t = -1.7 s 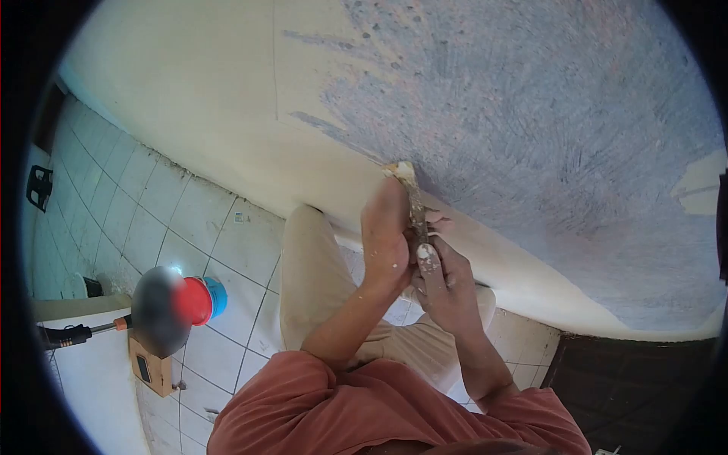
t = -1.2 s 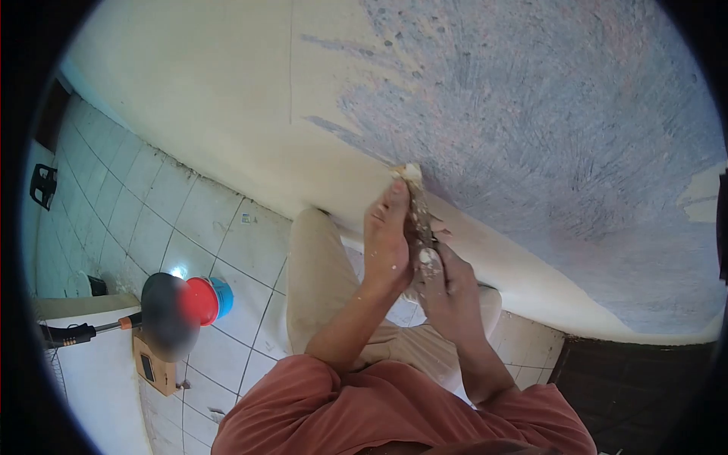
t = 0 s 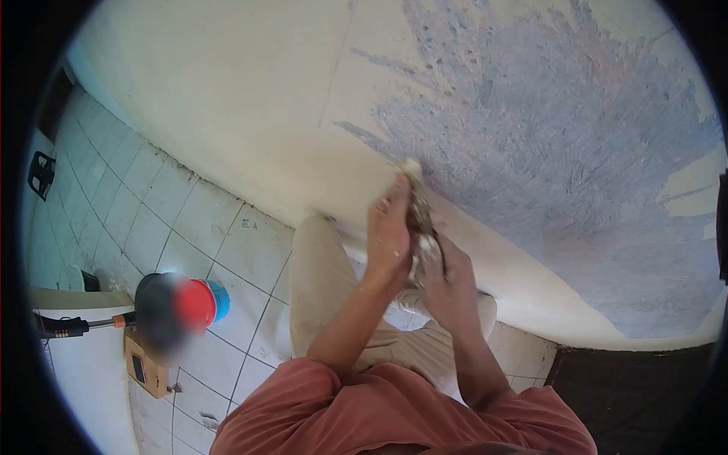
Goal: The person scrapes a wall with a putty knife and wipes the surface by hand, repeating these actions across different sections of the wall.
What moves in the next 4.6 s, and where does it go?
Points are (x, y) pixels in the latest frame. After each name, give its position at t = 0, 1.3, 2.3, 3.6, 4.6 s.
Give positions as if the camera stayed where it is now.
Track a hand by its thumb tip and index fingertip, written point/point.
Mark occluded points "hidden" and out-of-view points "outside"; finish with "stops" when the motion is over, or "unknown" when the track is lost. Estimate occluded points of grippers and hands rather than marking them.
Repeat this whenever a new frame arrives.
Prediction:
paint-stained putty knife: (424, 224) (392, 208) (369, 196) (356, 186) (411, 236)
left hand: (404, 179)/(421, 201) (364, 160)/(387, 182) (340, 149)/(366, 174) (331, 139)/(352, 167) (388, 173)/(410, 190)
right hand: (425, 251)/(422, 232) (394, 227)/(389, 216) (375, 220)/(375, 199) (368, 211)/(370, 188) (418, 261)/(403, 253)

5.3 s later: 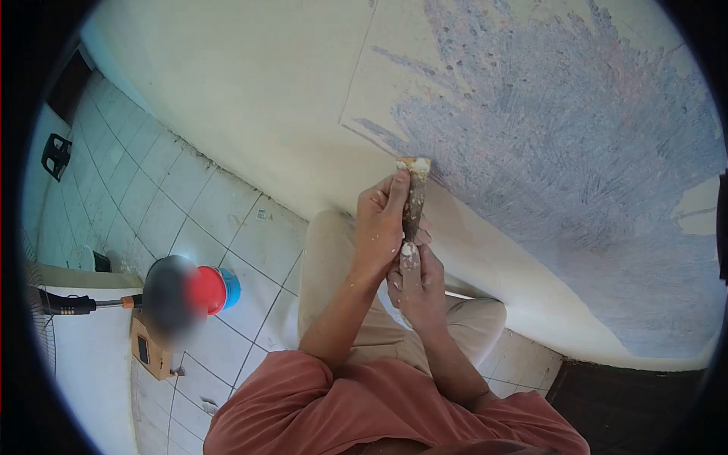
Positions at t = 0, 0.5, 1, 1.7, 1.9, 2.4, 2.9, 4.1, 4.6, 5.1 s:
paint-stained putty knife: (411, 230) (408, 214) (402, 217) (395, 215) (394, 210) (399, 219) (396, 206) (444, 249) (511, 318) (525, 324)
left hand: (403, 168)/(416, 197) (396, 162)/(415, 191) (387, 160)/(405, 192) (381, 153)/(397, 186) (380, 153)/(399, 185) (387, 156)/(402, 187) (383, 155)/(396, 188) (415, 183)/(425, 200) (499, 231)/(528, 204) (492, 210)/(534, 214)
right hand: (408, 246)/(395, 251) (407, 236)/(397, 242) (401, 235)/(391, 232) (392, 231)/(385, 228) (394, 225)/(388, 219) (393, 235)/(383, 249) (393, 230)/(384, 239) (439, 273)/(431, 276) (501, 334)/(495, 335) (512, 340)/(510, 341)

